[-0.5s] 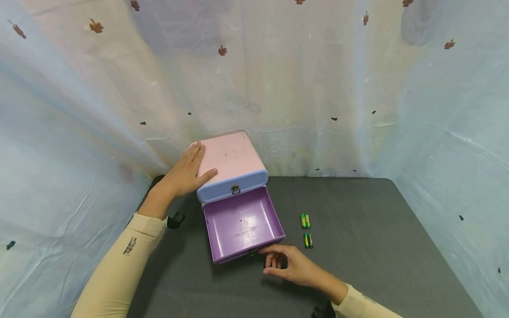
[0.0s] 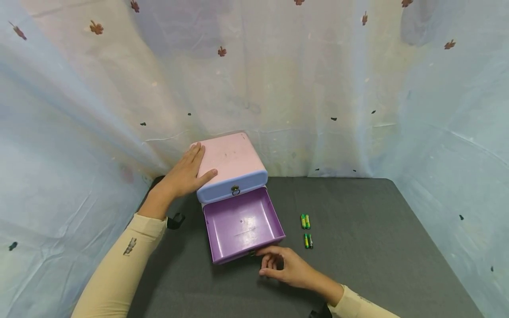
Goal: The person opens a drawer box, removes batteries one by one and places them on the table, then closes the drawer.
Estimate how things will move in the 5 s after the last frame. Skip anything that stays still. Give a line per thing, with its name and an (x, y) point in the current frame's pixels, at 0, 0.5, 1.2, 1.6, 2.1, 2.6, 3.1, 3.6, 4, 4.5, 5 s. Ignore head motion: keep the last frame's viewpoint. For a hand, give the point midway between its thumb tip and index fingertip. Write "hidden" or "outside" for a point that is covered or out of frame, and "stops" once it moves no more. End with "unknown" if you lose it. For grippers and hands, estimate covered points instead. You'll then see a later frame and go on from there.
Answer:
purple drawer with ring pull: (243, 225) (243, 225) (243, 226) (244, 226) (243, 226) (243, 224) (241, 220) (239, 215) (237, 212) (237, 209) (236, 206)
right hand: (255, 267) (253, 266) (251, 264) (252, 263) (251, 262) (251, 256) (248, 248) (243, 237) (240, 230) (237, 223) (236, 217)

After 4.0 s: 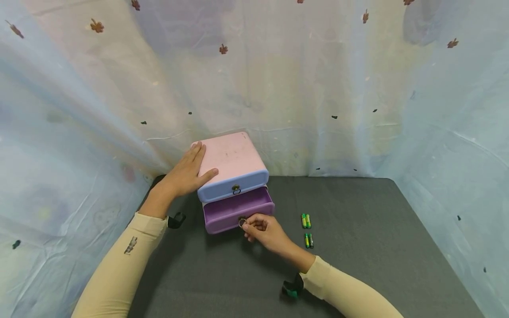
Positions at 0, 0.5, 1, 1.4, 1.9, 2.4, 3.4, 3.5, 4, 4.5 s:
purple drawer with ring pull: (238, 211) (237, 208) (236, 205) (235, 203) stops
right hand: (241, 229) (238, 222) (236, 216) (235, 213) (235, 210) (235, 209) (235, 210) (236, 211) (239, 217) (241, 220)

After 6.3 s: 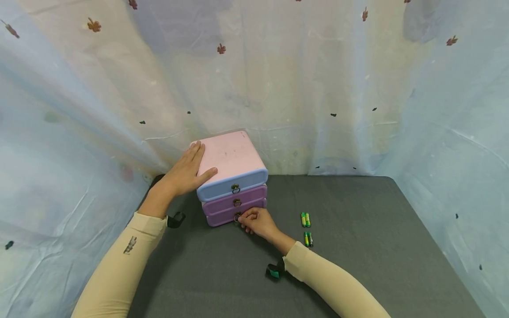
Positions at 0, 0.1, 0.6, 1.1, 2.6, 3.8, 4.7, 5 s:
right hand: (237, 221) (237, 221) (235, 220) (236, 220) (238, 222) (239, 226) (241, 235) (242, 237)

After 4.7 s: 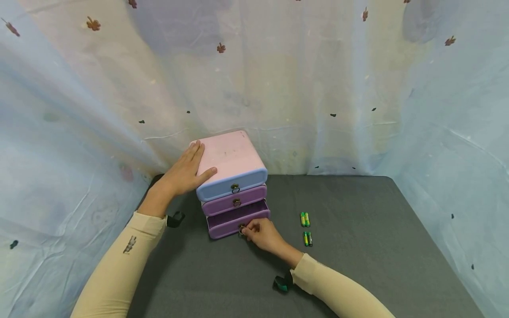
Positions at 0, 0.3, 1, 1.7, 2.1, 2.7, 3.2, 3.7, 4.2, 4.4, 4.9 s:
purple drawer with ring pull: (238, 221) (238, 222) (240, 226) (240, 229) (241, 231) (243, 233) stops
right hand: (241, 234) (241, 237) (244, 246) (246, 252) (248, 257) (248, 264) (250, 267) (251, 270) (251, 269) (251, 269) (256, 269)

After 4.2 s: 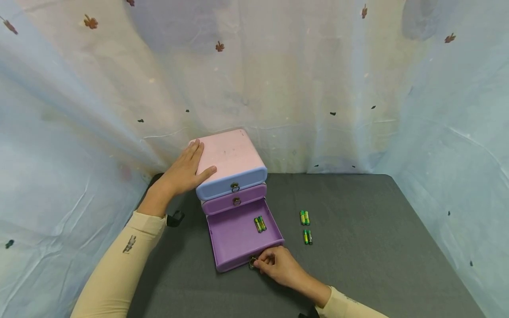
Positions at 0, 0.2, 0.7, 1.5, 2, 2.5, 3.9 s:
right hand: (251, 268) (251, 267) (256, 268) (268, 249) (264, 232) (258, 226) (253, 227)

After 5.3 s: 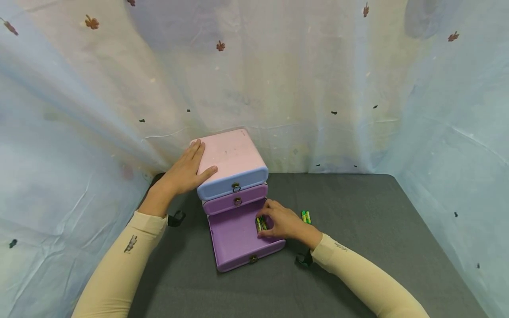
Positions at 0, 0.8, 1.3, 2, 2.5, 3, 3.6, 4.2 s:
green and yellow battery: (258, 225) (265, 221) (278, 221) (293, 235) (301, 244) (309, 251) (313, 258) (314, 259)
right hand: (254, 228) (260, 224) (273, 225) (289, 238) (297, 247) (305, 256) (310, 261) (309, 263)

